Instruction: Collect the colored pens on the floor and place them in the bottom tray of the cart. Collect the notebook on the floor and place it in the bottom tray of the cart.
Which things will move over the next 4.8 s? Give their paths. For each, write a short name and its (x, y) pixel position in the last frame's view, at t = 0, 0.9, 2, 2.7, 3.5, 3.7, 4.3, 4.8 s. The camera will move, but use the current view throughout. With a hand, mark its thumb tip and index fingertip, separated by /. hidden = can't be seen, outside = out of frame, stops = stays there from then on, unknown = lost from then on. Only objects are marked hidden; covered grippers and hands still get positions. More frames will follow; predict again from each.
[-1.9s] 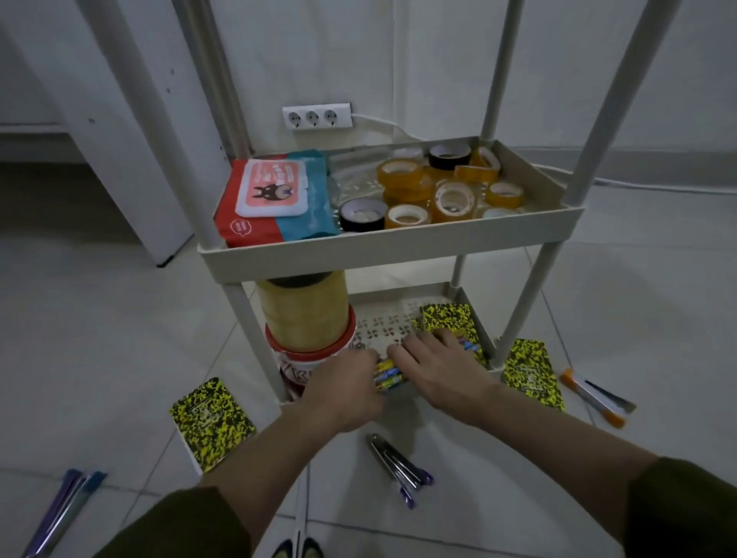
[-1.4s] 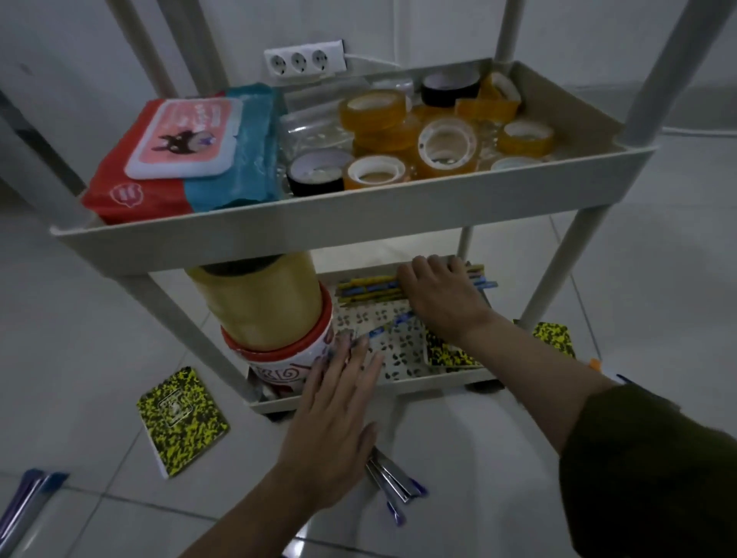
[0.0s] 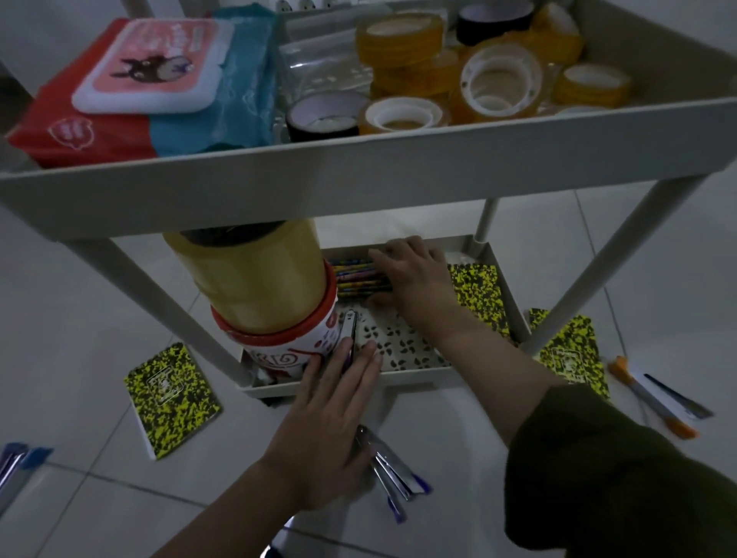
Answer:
yellow-black patterned notebook: (172, 398) (172, 398) (172, 398) (170, 430) (463, 474) (486, 446) (466, 446) (487, 441)
yellow-black patterned notebook: (570, 354) (570, 354) (570, 354) (570, 354) (570, 354) (570, 354) (578, 403) (547, 490)
left hand: (375, 441)/(371, 353) (370, 448)/(373, 356) (141, 470)/(156, 436) (147, 443)/(158, 449) (463, 476)/(474, 427) (492, 441)/(502, 397) (461, 434)/(475, 400) (540, 510)/(535, 481)
right hand: (372, 295)/(372, 248) (427, 287)/(416, 253) (210, 482)/(181, 452) (172, 457)/(180, 399) (575, 435)/(567, 414) (575, 391)/(607, 380) (576, 447)/(574, 438) outside/(572, 524)

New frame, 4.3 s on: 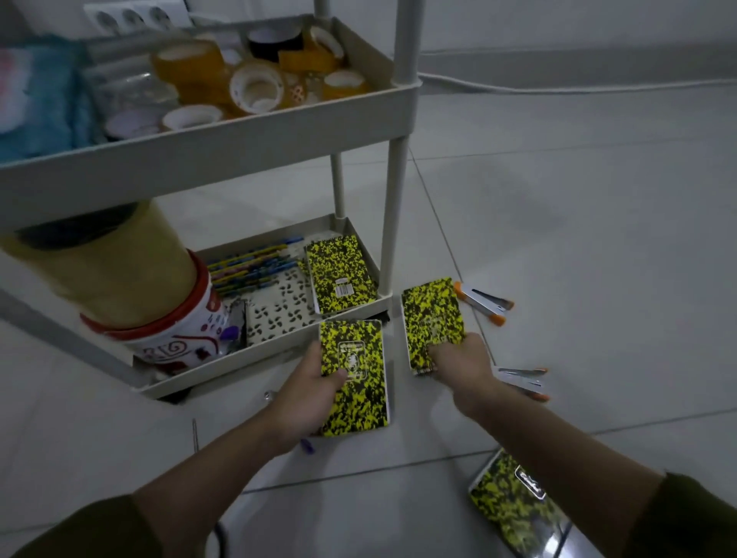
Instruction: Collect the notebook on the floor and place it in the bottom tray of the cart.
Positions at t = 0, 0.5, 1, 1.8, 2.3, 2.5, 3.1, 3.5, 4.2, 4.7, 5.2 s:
yellow-black patterned notebook: (354, 376) (358, 361) (388, 428) (381, 362) (381, 350) (380, 349) (323, 282) (330, 273) (327, 275) (340, 269) (339, 274)
yellow-black patterned notebook: (434, 323) (409, 385) (393, 424) (383, 369) (383, 354) (382, 353) (325, 279) (331, 269) (327, 272) (340, 265) (338, 270)
yellow-black patterned notebook: (518, 503) (518, 503) (512, 496) (380, 389) (381, 362) (380, 360) (316, 278) (325, 265) (320, 267) (334, 260) (332, 266)
left hand: (344, 366)/(350, 338) (398, 392)/(389, 373) (384, 424)/(388, 398) (376, 385)/(365, 341) (379, 376)/(375, 354) (376, 359)/(366, 331) (296, 270)/(306, 271) (310, 261)/(312, 275) (329, 300)/(317, 309) (329, 279)/(327, 248) (342, 286)/(329, 273)
right hand: (433, 352)/(432, 347) (415, 437)/(424, 397) (514, 469)/(533, 422) (390, 383)/(396, 347) (386, 377)/(385, 335) (389, 361)/(387, 328) (385, 291)/(395, 271) (386, 286)/(380, 267) (381, 310)/(352, 270) (359, 294)/(357, 267) (366, 289)/(361, 268)

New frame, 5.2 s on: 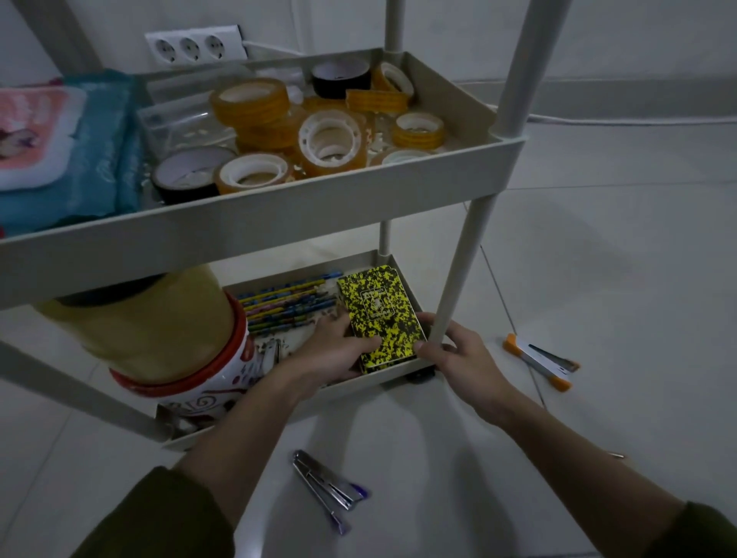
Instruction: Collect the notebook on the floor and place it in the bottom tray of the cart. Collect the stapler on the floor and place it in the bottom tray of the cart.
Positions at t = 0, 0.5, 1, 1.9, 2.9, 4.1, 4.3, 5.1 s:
orange stapler: (540, 361) (540, 361) (540, 361) (564, 434) (402, 452) (308, 343) (308, 352) (310, 349)
orange stapler: (617, 456) (617, 456) (617, 456) (564, 469) (381, 503) (292, 367) (292, 368) (298, 360)
purple stapler: (328, 488) (328, 488) (328, 488) (328, 488) (335, 472) (279, 348) (278, 349) (286, 347)
left hand: (384, 334)/(368, 316) (390, 370)/(365, 246) (389, 364)/(371, 258) (429, 470)/(456, 447) (345, 478)/(340, 462) (281, 437)/(248, 367) (278, 440)/(259, 367) (299, 452)/(288, 367)
right hand: (413, 342)/(408, 317) (412, 364)/(411, 320) (440, 367)/(435, 319) (552, 455)/(543, 410) (363, 428)/(375, 463) (273, 327)/(280, 340) (270, 341)/(284, 353) (302, 364)/(313, 375)

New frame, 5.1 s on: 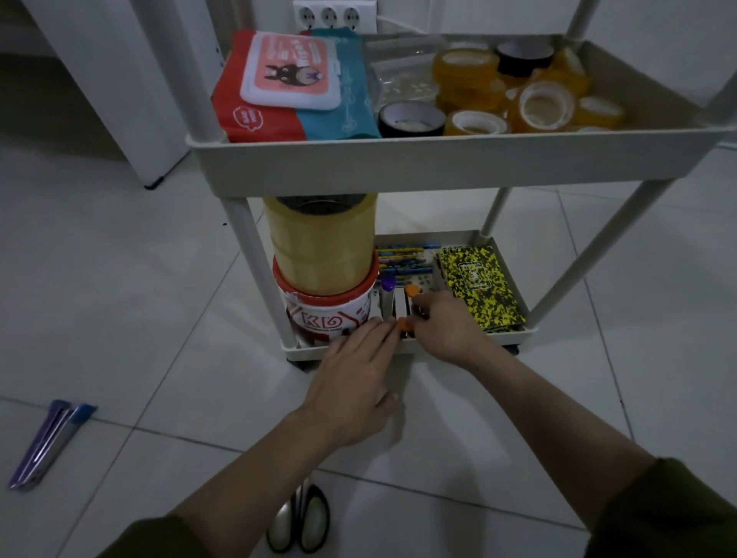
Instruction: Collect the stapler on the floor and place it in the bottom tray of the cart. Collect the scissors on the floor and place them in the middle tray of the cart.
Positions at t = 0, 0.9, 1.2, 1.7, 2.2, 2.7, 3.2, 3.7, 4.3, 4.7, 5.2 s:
blue stapler: (51, 444) (51, 444) (68, 424) (224, 405) (416, 336) (436, 289) (437, 291) (434, 314) stops
green-and-black scissors: (299, 502) (299, 502) (299, 502) (299, 502) (299, 502) (299, 502) (299, 502) (305, 492) (344, 463) (370, 481) outside
left hand: (401, 385)/(403, 311) (46, 477)/(58, 446) (59, 446)/(46, 433) (232, 418)/(235, 401) (391, 363)/(372, 312) (379, 399)/(376, 317) (364, 396)/(368, 327) (321, 519)/(284, 467) (351, 482)/(337, 464) (376, 501)/(381, 476) outside
right hand: (409, 313)/(415, 326) (187, 450)/(172, 448) (171, 431)/(157, 434) (230, 422)/(219, 378) (414, 339)/(410, 313) (426, 307)/(424, 309) (430, 352)/(430, 306) outside/(344, 548) (421, 552)/(444, 532) outside outside

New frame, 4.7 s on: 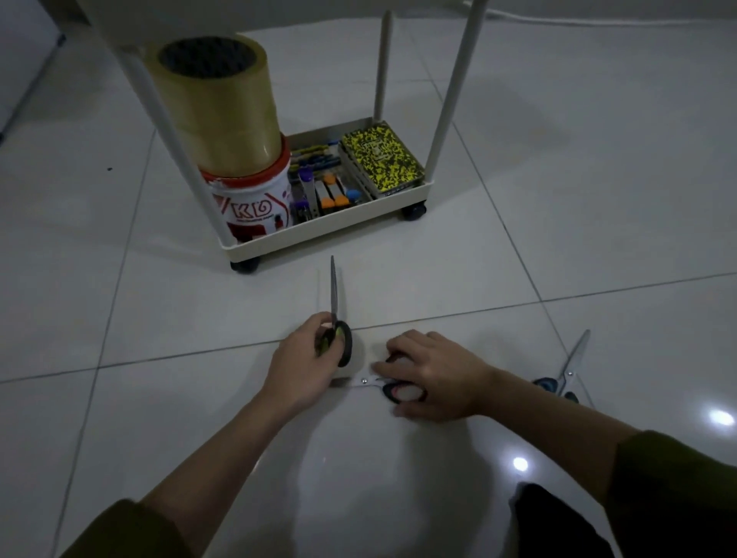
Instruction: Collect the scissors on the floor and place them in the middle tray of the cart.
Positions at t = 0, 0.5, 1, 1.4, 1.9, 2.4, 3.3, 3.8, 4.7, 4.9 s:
green-and-black scissors: (335, 322) (467, 331) (448, 351) (435, 345) (410, 321) (391, 296) hidden hidden outside hidden
red-and-black scissors: (386, 383) (560, 359) (536, 358) (455, 327) (445, 304) (430, 288) hidden hidden hidden hidden
blue-and-black scissors: (564, 377) (619, 374) (579, 381) (502, 335) (468, 307) (445, 277) hidden hidden hidden hidden
left hand: (343, 330)/(343, 316) (463, 353)/(481, 341) (477, 375)/(456, 369) (456, 355)/(452, 342) (437, 337)/(436, 309) (430, 342)/(427, 278) unknown
right hand: (397, 408)/(383, 369) (534, 367)/(562, 365) (532, 360)/(540, 373) (436, 329)/(440, 344) (418, 290)/(415, 253) (400, 270)/(386, 244) unknown

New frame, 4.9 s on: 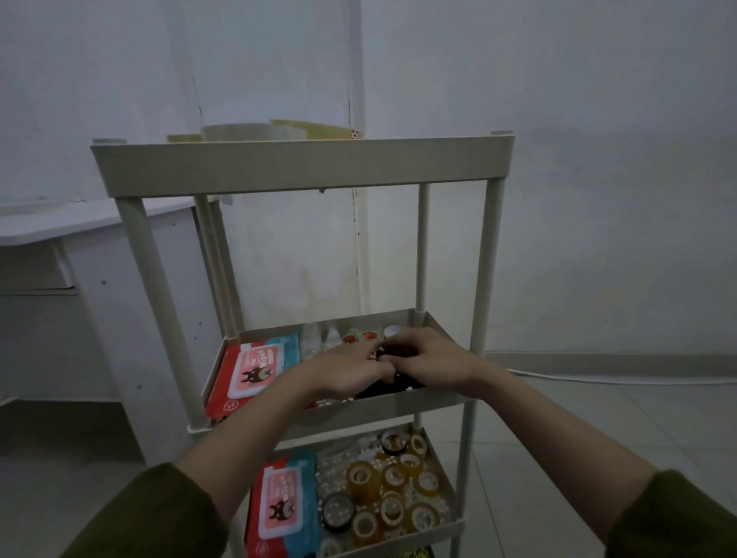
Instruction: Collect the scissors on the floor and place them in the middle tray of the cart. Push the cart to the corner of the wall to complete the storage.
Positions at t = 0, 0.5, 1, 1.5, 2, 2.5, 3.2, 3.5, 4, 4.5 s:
green-and-black scissors: (382, 374) (368, 370) (366, 374) (355, 375) (355, 375) (355, 375) (355, 375) (355, 375) hidden hidden
red-and-black scissors: (397, 375) (404, 366) (411, 368) (425, 345) (425, 345) (425, 345) hidden hidden hidden hidden
blue-and-black scissors: (390, 377) (387, 369) (386, 366) (388, 360) (388, 360) (388, 360) (388, 360) hidden hidden hidden
white tiered rolling cart: (328, 397) (328, 397) (328, 397) (328, 397) (328, 397) (328, 397) (364, 377) (367, 380) (368, 384) (363, 396)
left hand: (397, 366)/(402, 349) (364, 369)/(370, 350) (358, 366)/(366, 355) (350, 370)/(359, 348) (236, 251)/(277, 251) (82, 54)/(121, 76) (178, 139)/(181, 157) (197, 122)/(211, 151) (189, 128)/(207, 159) (198, 125)/(207, 150)
right hand: (378, 358)/(379, 364) (391, 371)/(385, 356) (390, 374)/(392, 358) (447, 368)/(425, 337) (511, 218)/(452, 235) (360, 36)/(345, 68) (352, 107)/(430, 105) (352, 126)/(435, 136) (356, 126)/(429, 127) (355, 170)/(421, 165)

